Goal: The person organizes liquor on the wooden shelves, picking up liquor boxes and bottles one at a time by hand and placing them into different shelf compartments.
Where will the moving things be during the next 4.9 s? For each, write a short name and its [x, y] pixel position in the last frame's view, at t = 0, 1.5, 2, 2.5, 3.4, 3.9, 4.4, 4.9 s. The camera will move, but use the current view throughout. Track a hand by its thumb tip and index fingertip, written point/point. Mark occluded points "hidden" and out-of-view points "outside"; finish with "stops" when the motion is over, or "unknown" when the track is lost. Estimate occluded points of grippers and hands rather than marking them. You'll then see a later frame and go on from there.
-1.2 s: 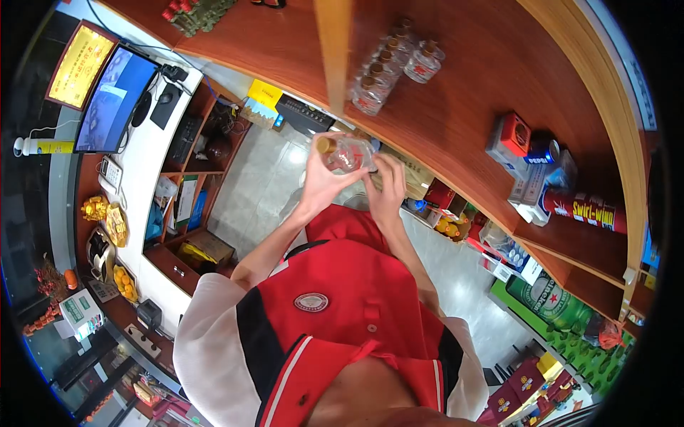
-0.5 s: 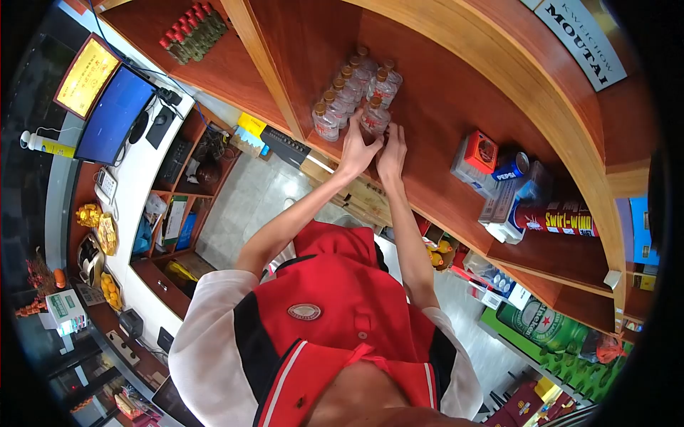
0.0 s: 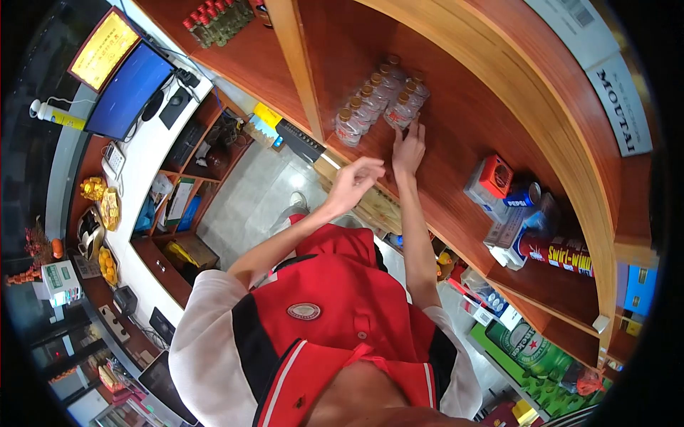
dark flat liquor bottle with red cap: hidden [253, 46] [273, 160] [422, 159] [424, 134] [436, 113] [437, 111] [438, 107]
left hand: [371, 174]/[377, 160] [265, 49]/[253, 39] [276, 177]/[263, 143] [432, 172]/[417, 144] [424, 153]/[416, 126] [409, 147]/[394, 114] [409, 148]/[392, 114] [343, 204]/[348, 191]
right hand: [398, 126]/[417, 113] [280, 161]/[281, 157] [298, 185]/[306, 164] [419, 178]/[430, 169] [435, 135]/[446, 128] [433, 120]/[449, 117] stops

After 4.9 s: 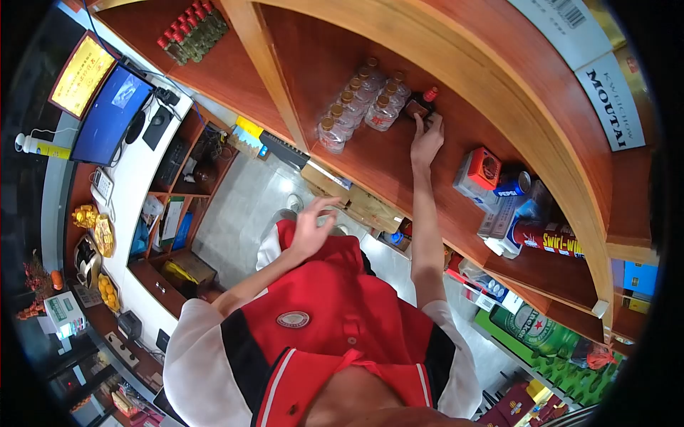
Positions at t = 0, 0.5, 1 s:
left hand: [334, 213]/[337, 199] [240, 72]/[225, 63] [252, 29]/[234, 20]
right hand: [418, 115]/[430, 115] [414, 134]/[433, 136] [372, 204]/[382, 208]

